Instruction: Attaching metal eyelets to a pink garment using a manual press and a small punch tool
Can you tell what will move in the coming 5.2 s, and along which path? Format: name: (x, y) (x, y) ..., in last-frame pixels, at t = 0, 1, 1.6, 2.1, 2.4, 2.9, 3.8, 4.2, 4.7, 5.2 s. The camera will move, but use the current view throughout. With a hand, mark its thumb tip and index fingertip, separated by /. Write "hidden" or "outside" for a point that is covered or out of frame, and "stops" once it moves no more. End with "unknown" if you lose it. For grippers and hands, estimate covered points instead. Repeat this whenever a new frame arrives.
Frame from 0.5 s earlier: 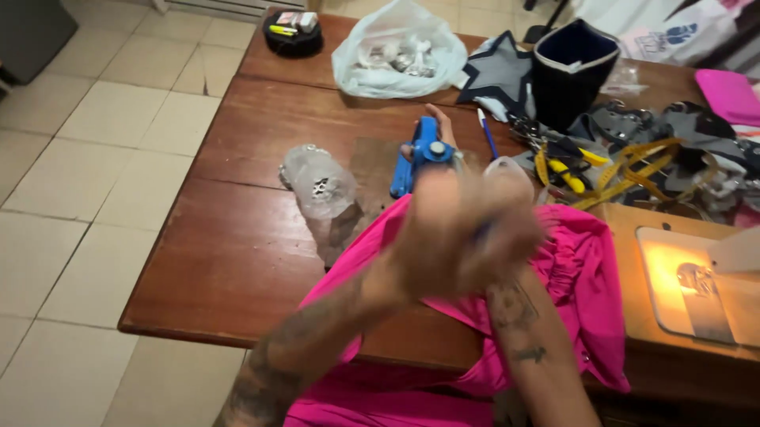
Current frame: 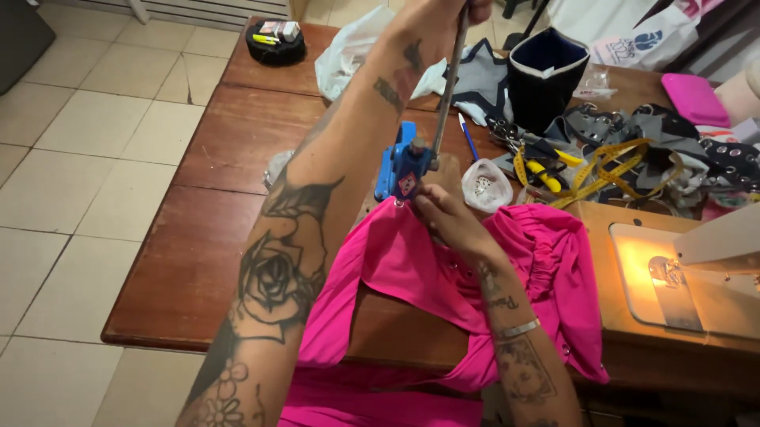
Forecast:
pink garment with eyelets: (410, 267) (397, 278) (381, 338) (396, 348) (409, 350) (389, 402) (395, 324) (396, 321) (393, 321) (368, 327)
small blue-handled snips: hidden hidden (456, 241) (456, 241) (456, 241) (456, 241) (456, 241) (458, 228) (434, 264) (402, 311)
metal lever of blue press: (451, 77) (444, 121) stops
left hand: outside (394, 238)/(393, 239) (396, 317)/(398, 307) (400, 323)/(400, 317) (398, 324)/(399, 317) (355, 329)/(354, 326) (372, 266)/(372, 254) (368, 260)/(369, 257) (360, 270)/(359, 260) (358, 281)/(352, 273)
right hand: (413, 199)/(404, 194) (409, 229)/(407, 225) (399, 326)/(401, 309) (418, 314)/(420, 315) (470, 310)/(474, 328) (451, 284)/(445, 296) (426, 265)/(448, 264) (458, 235)/(473, 237) (468, 266)/(461, 275) (386, 317)/(398, 309)

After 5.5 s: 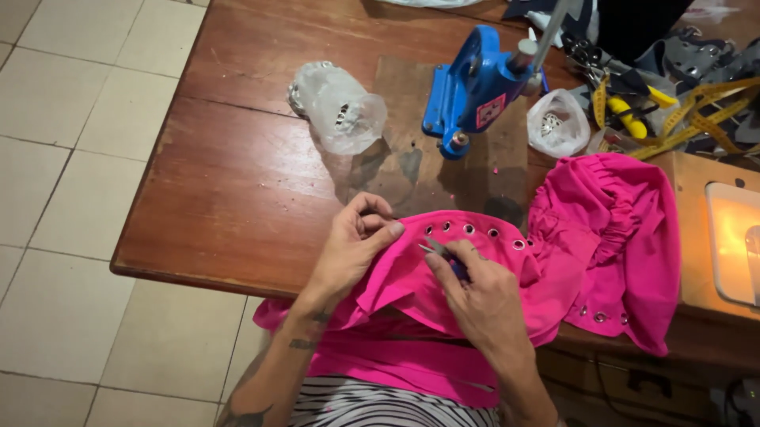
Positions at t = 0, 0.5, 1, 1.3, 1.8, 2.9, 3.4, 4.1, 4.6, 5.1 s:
pink garment with eyelets: (418, 282) (416, 284) (414, 286) (413, 286) (426, 282) (418, 286) (420, 285) (424, 281) (432, 278) (440, 280)
small blue-handled snips: (449, 259) (440, 257) (443, 258) (442, 258) (457, 221) (425, 242) (428, 244) (450, 238) (489, 223) (541, 158)
left hand: (400, 224)/(389, 215) (403, 226)/(389, 220) (405, 229)/(389, 225) (405, 229)/(386, 225) (406, 232)/(390, 215) (401, 234)/(380, 215) (402, 232)/(380, 215) (401, 228)/(378, 215) (403, 230)/(379, 215) (399, 240)/(376, 219)
right hand: (428, 261)/(441, 258) (421, 258)/(433, 256) (421, 257)/(441, 262) (420, 259)/(436, 263) (429, 225)/(442, 211) (421, 253)/(431, 243) (426, 251)/(434, 248) (436, 242)/(444, 242) (474, 224)/(491, 221) (525, 178)/(553, 171)

